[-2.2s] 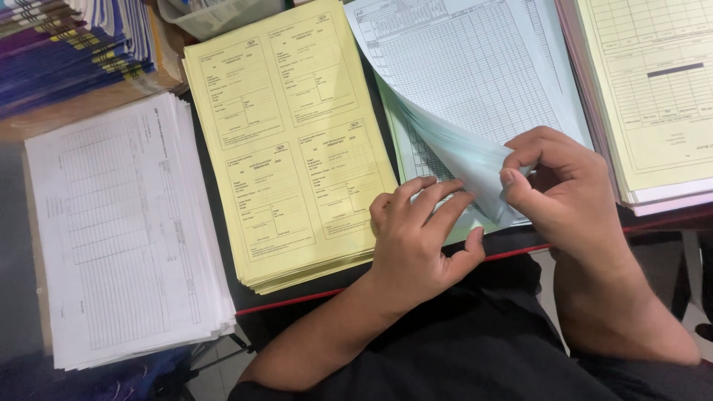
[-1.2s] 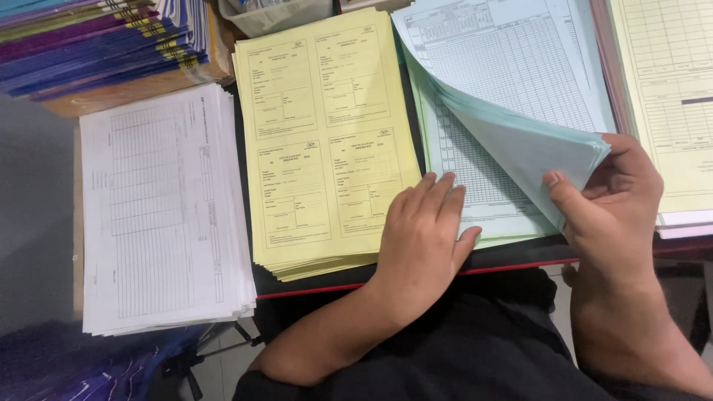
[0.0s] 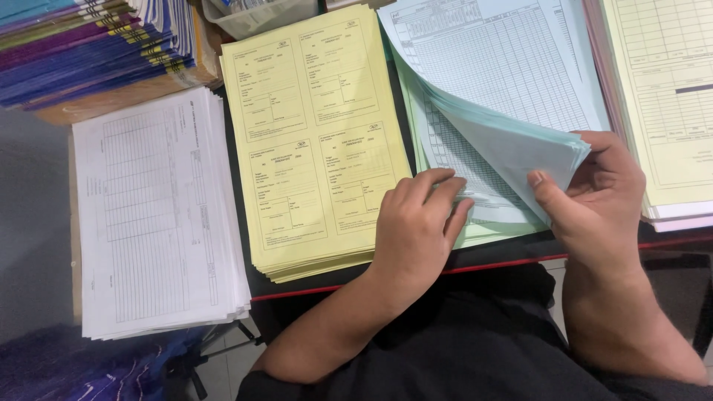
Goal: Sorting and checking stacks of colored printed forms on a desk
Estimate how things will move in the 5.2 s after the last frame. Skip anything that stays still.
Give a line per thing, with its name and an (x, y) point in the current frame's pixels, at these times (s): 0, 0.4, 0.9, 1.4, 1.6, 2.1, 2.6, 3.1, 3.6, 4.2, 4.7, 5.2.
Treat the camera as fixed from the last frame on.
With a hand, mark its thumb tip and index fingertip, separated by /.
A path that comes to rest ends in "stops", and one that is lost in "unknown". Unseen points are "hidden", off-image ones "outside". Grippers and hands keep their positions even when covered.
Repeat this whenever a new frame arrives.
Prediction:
stack of light blue forms: (497, 100) (491, 97) (495, 95) (471, 157) (461, 163) (472, 141) (335, 78) (205, 76) (243, 99) (277, 69) (228, 107) (225, 105)
left hand: (470, 199)/(462, 181) (474, 220)/(460, 154) (466, 205)/(437, 140) (444, 168)/(432, 134) (432, 179)/(422, 153) (433, 243)/(455, 183) (242, 223)/(200, 143) (134, 184)/(59, 138) (125, 174)/(75, 130) (176, 144)/(188, 139) (166, 182)/(61, 170) (194, 182)/(85, 153)
right hand: (534, 171)/(565, 144) (510, 184)/(526, 158) (508, 180)/(519, 175) (484, 264)/(481, 262) (455, 290)/(439, 274) (569, 131)/(571, 103) (455, 114)/(482, 38) (350, 68)/outside (385, 75)/(419, 2) (383, 72)/(370, 27) (356, 114)/(389, 17) (324, 83)/(340, 12)

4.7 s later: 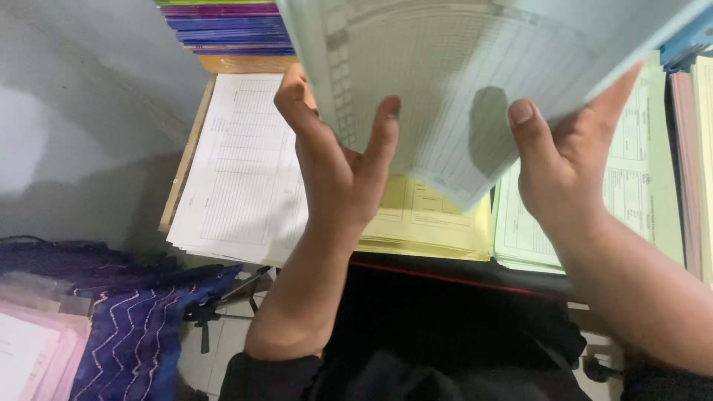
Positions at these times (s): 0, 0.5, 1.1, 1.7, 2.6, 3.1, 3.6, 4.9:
stack of light blue forms: (451, 69) (434, 72) (468, 78) (411, 192) (431, 125) (410, 127) (385, 162) (360, 163)
stack of light green forms: (607, 178) (607, 178) (607, 178) (607, 178) (607, 178) (607, 178) (607, 178) (578, 159)
left hand: (387, 106)/(325, 77) (372, 123)/(324, 76) (377, 163)/(331, 131) (312, 181)/(291, 151) (314, 161)/(278, 139) (319, 162)/(309, 141) (301, 193)/(300, 171) (305, 196)/(276, 164)
right hand: (526, 104)/(588, 41) (513, 76)/(550, 31) (572, 97)/(618, 67) (540, 185)/(548, 152) (530, 138)/(542, 115) (530, 139)/(528, 110) (504, 151)/(489, 110) (589, 97)/(594, 58)

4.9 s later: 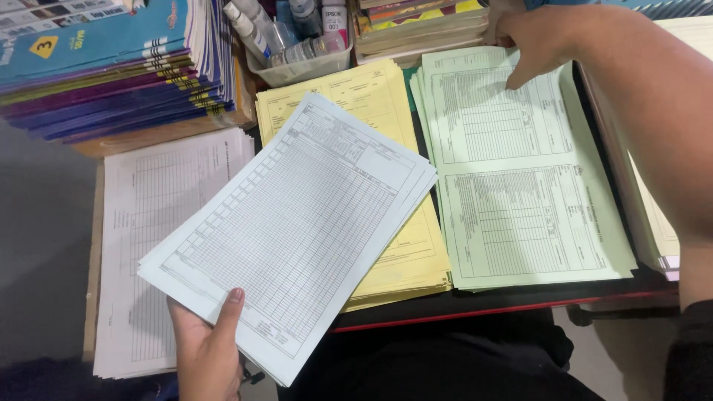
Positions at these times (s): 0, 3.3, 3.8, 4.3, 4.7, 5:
stack of light blue forms: (292, 232) (307, 262) stops
stack of light green forms: (515, 167) (377, 208) (168, 253) (191, 221) (209, 216) (232, 211)
left hand: (238, 293)/(196, 261) (323, 246)/(301, 211) (112, 317)/(48, 295) (146, 317)/(37, 295) (141, 309)/(60, 300) (162, 303)/(64, 301)

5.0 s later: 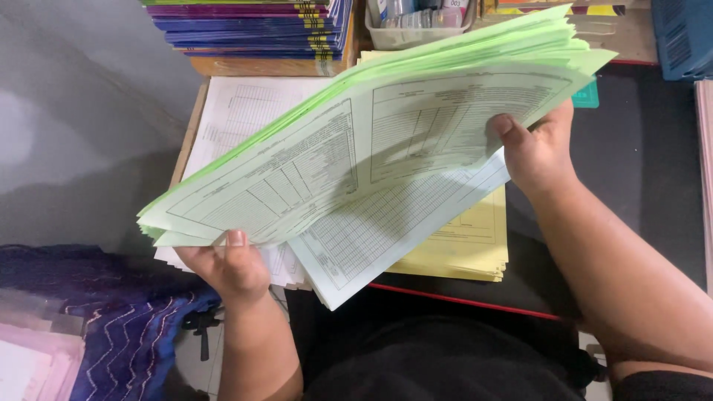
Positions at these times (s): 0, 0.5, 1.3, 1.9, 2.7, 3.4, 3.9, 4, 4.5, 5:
stack of light green forms: (363, 139) (387, 175) (367, 141) (359, 138) (360, 122) (617, 184) (559, 197) (537, 181) (416, 163) (401, 154)
left hand: (253, 214)/(183, 184) (263, 236)/(220, 196) (265, 216)/(211, 187) (270, 206)/(223, 181) (253, 187)/(201, 159) (524, 91)/(531, 28) (430, 117)/(429, 55) (401, 100)/(396, 42) (319, 201)/(297, 163) (317, 226)/(263, 176)
right hand: (487, 118)/(487, 98) (485, 128)/(485, 94) (481, 114)/(495, 71) (465, 122)/(468, 91) (481, 104)/(469, 80) (652, 278)/(640, 242) (670, 274)/(654, 208) (679, 251)/(666, 187) (503, 106)/(488, 79) (471, 95)/(486, 73)

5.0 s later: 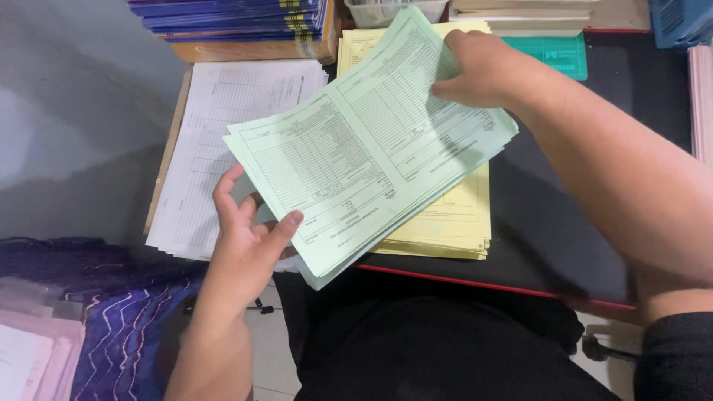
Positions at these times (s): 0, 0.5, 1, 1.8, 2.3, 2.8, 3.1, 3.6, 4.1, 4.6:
stack of light blue forms: (362, 251) (362, 251) (362, 251) (361, 248) (366, 235) (372, 237) (364, 241) (361, 241) (357, 250) (348, 263)
stack of light green forms: (370, 147) (374, 164) (376, 154) (371, 150) (372, 147) (360, 154) (355, 153) (353, 156) (357, 159) (343, 160)
left hand: (292, 214)/(246, 172) (290, 247)/(244, 212) (328, 291)/(294, 273) (292, 312)/(289, 285) (282, 244)/(286, 209) (284, 200)/(273, 180) (287, 207)/(262, 182) (289, 206)/(277, 171) (289, 217)/(287, 189) (269, 212)/(268, 177)
right hand: (435, 90)/(450, 69) (428, 106)/(449, 75) (434, 110)/(456, 63) (432, 103)/(456, 69) (430, 103)/(450, 61) (414, 109)/(432, 65) (410, 111)/(428, 63) (407, 114)/(423, 70) (405, 118)/(424, 71) (423, 73)/(429, 84)

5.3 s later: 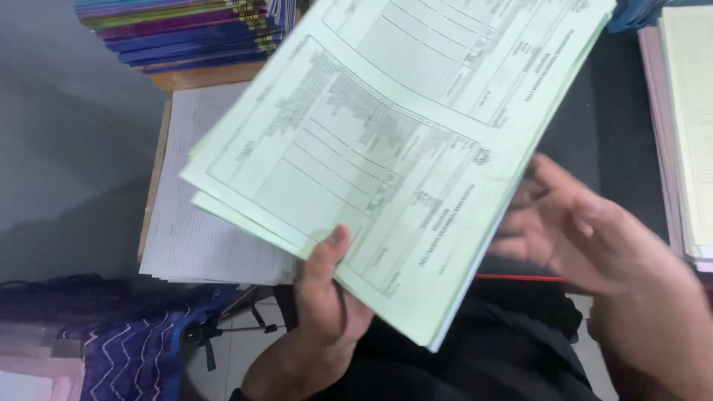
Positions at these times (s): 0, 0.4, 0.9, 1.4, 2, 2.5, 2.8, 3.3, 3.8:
stack of light blue forms: (451, 314) (437, 227) (494, 225) (543, 232) (556, 233) (561, 242) (561, 243) hidden hidden
stack of light green forms: (401, 111) (556, 135) (602, 118) (581, 127) (576, 129) (572, 135) (573, 137) (558, 129) (558, 129)
left hand: (339, 234)/(375, 186) (487, 224)/(474, 183) (566, 227)/(562, 204) (577, 276)/(536, 286) (586, 311)/(571, 241) (569, 352)/(586, 287) (537, 359)/(578, 332) (518, 225)/(463, 159) (521, 227)/(467, 163)
right hand: (570, 191)/(491, 168) (640, 191)/(581, 154) (631, 185)/(625, 148) (625, 168)/(614, 138) (627, 165)/(620, 126) (621, 168)/(623, 130) (623, 171)/(671, 105) (555, 227)/(573, 162) (526, 261)/(519, 215)

